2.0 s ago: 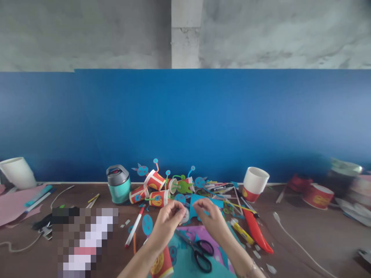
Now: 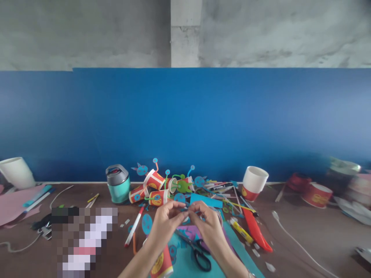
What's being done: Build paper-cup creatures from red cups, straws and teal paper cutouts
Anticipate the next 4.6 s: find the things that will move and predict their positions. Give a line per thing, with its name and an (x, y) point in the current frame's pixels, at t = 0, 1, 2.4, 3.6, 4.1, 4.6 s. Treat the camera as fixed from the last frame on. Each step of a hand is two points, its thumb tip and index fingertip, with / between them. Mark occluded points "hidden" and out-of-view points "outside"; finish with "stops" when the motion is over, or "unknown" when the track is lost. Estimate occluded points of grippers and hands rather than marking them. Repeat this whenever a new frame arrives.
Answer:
small teal paper ear cutout: (187, 208) (187, 212) (187, 219) stops
left hand: (190, 211)/(185, 207) (183, 213)/(186, 216) (183, 222)/(185, 227) (183, 223)/(187, 228) (184, 221)/(187, 227) (189, 222)/(189, 228)
right hand: (190, 209)/(190, 216) (189, 212)/(185, 219) (190, 221)/(188, 229) (192, 222)/(190, 231) (193, 220)/(192, 230) (197, 223)/(198, 226)

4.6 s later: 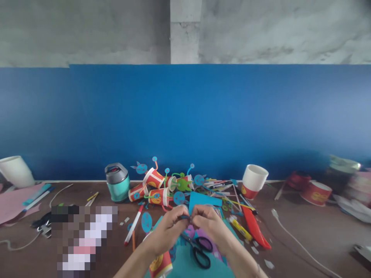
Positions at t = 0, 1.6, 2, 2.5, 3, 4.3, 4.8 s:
red paper-cup creature with teal head and straw arms: (159, 259) (159, 259) (159, 259) (158, 252) (192, 257) (198, 262) (161, 257)
small teal paper ear cutout: (189, 218) (187, 213) (188, 212) (195, 206) (196, 205) (192, 209) hidden
left hand: (188, 220)/(188, 226) (183, 211)/(186, 214) (186, 219)/(190, 216) (142, 222)/(142, 219) (188, 220)/(187, 222) (191, 222)/(188, 221) (168, 215)/(165, 208)
right hand: (196, 221)/(197, 224) (193, 216)/(185, 215) (192, 221)/(183, 211) (196, 208)/(195, 208) (198, 203)/(197, 203) (197, 215)/(189, 205) (195, 216)/(189, 216)

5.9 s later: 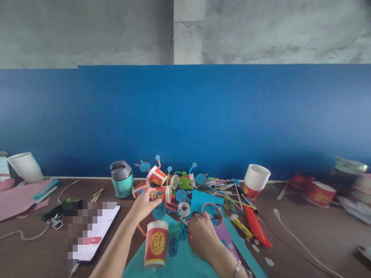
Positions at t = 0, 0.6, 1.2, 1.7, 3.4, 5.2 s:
large thin white tape ring: (212, 214) (212, 214) (211, 213) (210, 213) (196, 190) (217, 192)
small teal paper ear cutout: hidden hidden (185, 219) (179, 205) (181, 202) (184, 201)
left hand: (161, 199)/(158, 192) (180, 214)/(184, 211) (191, 212)/(189, 223) (186, 207)/(183, 207) (183, 201)/(185, 201) (185, 200)/(187, 201)
right hand: (192, 233)/(191, 235) (185, 250)/(183, 241) (190, 217)/(190, 223) (212, 220)/(209, 221) (198, 199)/(199, 205) (216, 194)/(210, 185)

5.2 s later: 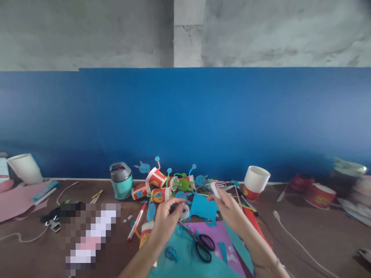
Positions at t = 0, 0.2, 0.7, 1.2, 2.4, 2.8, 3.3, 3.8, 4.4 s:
large thin white tape ring: (216, 194) (202, 198) (199, 203) (198, 205) (195, 214) (207, 210) (210, 214) (214, 219) (214, 219)
small teal paper ear cutout: (183, 203) (187, 203) (187, 208) (188, 209) (186, 210) (176, 199) (185, 203) (179, 212) (180, 213)
left hand: (184, 202)/(187, 202) (189, 208)/(188, 195) (191, 211)/(193, 207) (190, 212)/(193, 204) (188, 214)/(192, 217) (178, 194)/(183, 198) (186, 200)/(192, 206) (174, 192)/(179, 188) (180, 198)/(186, 195)
right hand: (216, 195)/(210, 187) (197, 205)/(193, 210) (194, 213)/(189, 217) (194, 214)/(189, 219) (192, 214)/(202, 226) (204, 214)/(201, 220) (191, 204)/(192, 210) (179, 216)/(183, 223) (179, 215)/(184, 224)

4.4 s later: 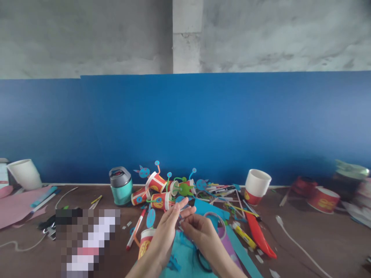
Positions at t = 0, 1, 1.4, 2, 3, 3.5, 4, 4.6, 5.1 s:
red paper-cup creature with teal head and straw arms: (147, 246) (147, 246) (147, 246) (147, 246) (147, 246) (147, 246) (147, 246) (162, 256) (186, 268)
small teal paper ear cutout: hidden hidden hidden hidden hidden hidden hidden (162, 203) (183, 217)
small teal paper ear cutout: (180, 219) (188, 211) (188, 212) (192, 216) (192, 217) (182, 208) (190, 216) (198, 209) (193, 217)
left hand: (180, 204)/(186, 200) (186, 209)/(184, 216) (186, 211)/(185, 219) (188, 215)/(188, 225) (189, 216)/(190, 227) (184, 206)/(184, 215) (188, 219)/(191, 221) (163, 216)/(164, 204) (180, 231)/(182, 216)
right hand: (179, 221)/(184, 231) (188, 214)/(187, 213) (189, 216)/(191, 231) (192, 219)/(193, 230) (192, 219)/(192, 231) (202, 215)/(204, 227) (194, 214)/(193, 221) (198, 211)/(200, 216) (194, 217)/(197, 219)

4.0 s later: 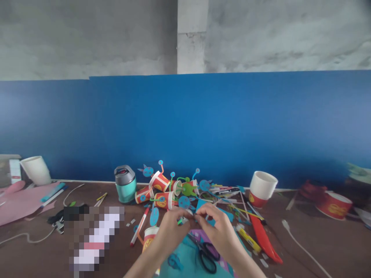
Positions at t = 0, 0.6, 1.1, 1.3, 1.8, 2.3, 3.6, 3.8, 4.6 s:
red paper-cup creature with teal head and straw arms: (150, 246) (165, 253) (189, 266) (189, 267) (191, 266) (193, 261) (168, 239) (169, 238) (178, 253)
small teal paper ear cutout: hidden (166, 202) (187, 217) (187, 217) (186, 216) (190, 211) (166, 194) (166, 195) (179, 199)
small teal paper ear cutout: (194, 216) (202, 210) (197, 218) (196, 218) (197, 215) (199, 208) (173, 195) (173, 195) (187, 200)
small round teal paper cutout: (174, 261) (174, 261) (174, 261) (174, 261) (174, 261) (174, 261) (174, 261) (174, 261) (188, 220)
left hand: (191, 219)/(195, 221) (167, 215)/(167, 203) (183, 230)/(185, 216) (183, 230)/(185, 215) (185, 229)/(184, 214) (191, 227)/(188, 223) (167, 206)/(166, 203) (168, 206)/(167, 205) (180, 213)/(179, 211)
right hand: (197, 214)/(197, 221) (202, 211)/(203, 216) (197, 218)/(200, 219) (198, 219)/(200, 220) (195, 224)/(194, 212) (198, 214)/(200, 203) (196, 262)/(187, 261) (194, 248)/(188, 242) (185, 217)/(192, 230)

